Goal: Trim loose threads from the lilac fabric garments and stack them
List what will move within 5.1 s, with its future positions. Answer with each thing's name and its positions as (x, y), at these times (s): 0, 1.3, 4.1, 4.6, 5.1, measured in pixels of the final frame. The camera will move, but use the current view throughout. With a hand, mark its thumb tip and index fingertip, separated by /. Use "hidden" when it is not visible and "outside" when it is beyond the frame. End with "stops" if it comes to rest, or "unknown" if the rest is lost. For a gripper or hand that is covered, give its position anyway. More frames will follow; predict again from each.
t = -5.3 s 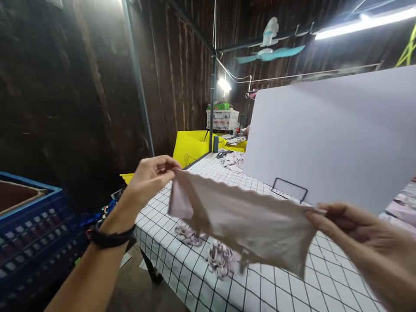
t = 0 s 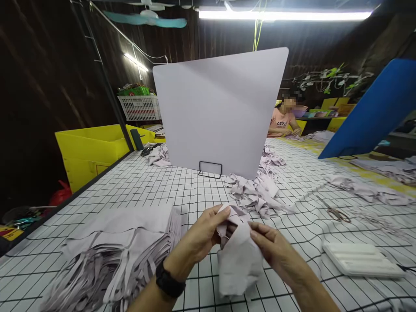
lilac strappy garment: (238, 256) (268, 268) (326, 206) hidden outside
left hand: (236, 207)/(237, 219) (297, 256)/(302, 244) (183, 130)/(191, 119) (172, 169)/(174, 171) (177, 255)/(178, 238)
right hand: (248, 233)/(241, 230) (295, 245)/(291, 239) unknown

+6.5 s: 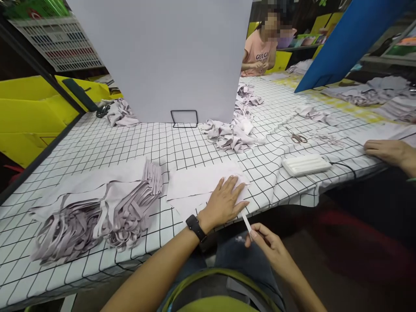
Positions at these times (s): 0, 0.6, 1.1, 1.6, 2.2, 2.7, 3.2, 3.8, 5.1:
orange-handled thread snips: hidden hidden (269, 245) (256, 230) hidden hidden hidden (241, 206) (236, 194)
left hand: (249, 204)/(244, 185) (248, 203)/(244, 185) (244, 200)/(248, 188) (247, 227)/(248, 227) (254, 216)/(247, 221) (253, 222)/(244, 225) (243, 214)/(238, 222) (218, 189)/(223, 192) (225, 184)/(226, 191)
right hand: (249, 231)/(248, 243) (300, 295)/(283, 282) (282, 250)/(268, 239) (263, 212)/(244, 213) (254, 224)/(243, 210) (252, 225)/(241, 209) unknown

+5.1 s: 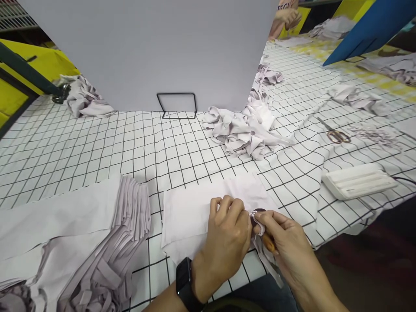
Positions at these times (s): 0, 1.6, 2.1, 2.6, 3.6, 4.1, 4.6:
lilac strappy garment: (218, 212) (223, 220) (221, 219) (221, 240) (215, 245) (221, 231) (220, 218)
orange-handled thread snips: (267, 240) hidden (208, 305) outside outside outside (227, 295)
left hand: (246, 217)/(248, 228) (208, 235)/(217, 227) (195, 272)/(196, 270) (196, 274)/(197, 268) outside outside (202, 231)/(207, 236)

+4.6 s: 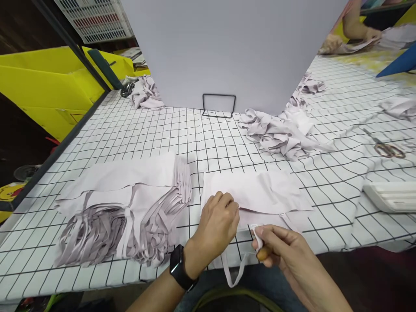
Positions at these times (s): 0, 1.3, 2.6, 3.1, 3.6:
lilac strappy garment: (255, 199) (252, 199) (257, 200) hidden outside
orange-handled thread snips: (263, 253) (256, 230) hidden hidden hidden
left hand: (234, 209)/(238, 215) (237, 212)/(239, 221) (207, 177)/(211, 177) (158, 198)/(167, 188) unknown
right hand: (253, 224)/(255, 242) (238, 207)/(252, 226) (298, 172)/(300, 172) unknown

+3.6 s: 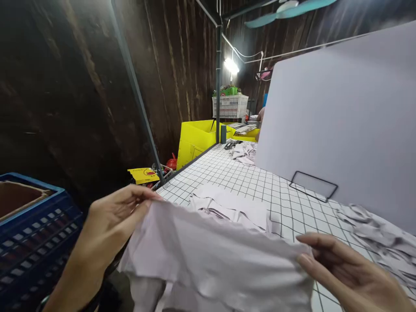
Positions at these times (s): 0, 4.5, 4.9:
lilac strappy garment: (218, 260) (225, 205) (227, 208)
stack of flat lilac garments: (234, 215) (216, 231) (218, 234)
left hand: (156, 199)/(159, 196) (211, 196)/(204, 198) (208, 201)/(200, 200)

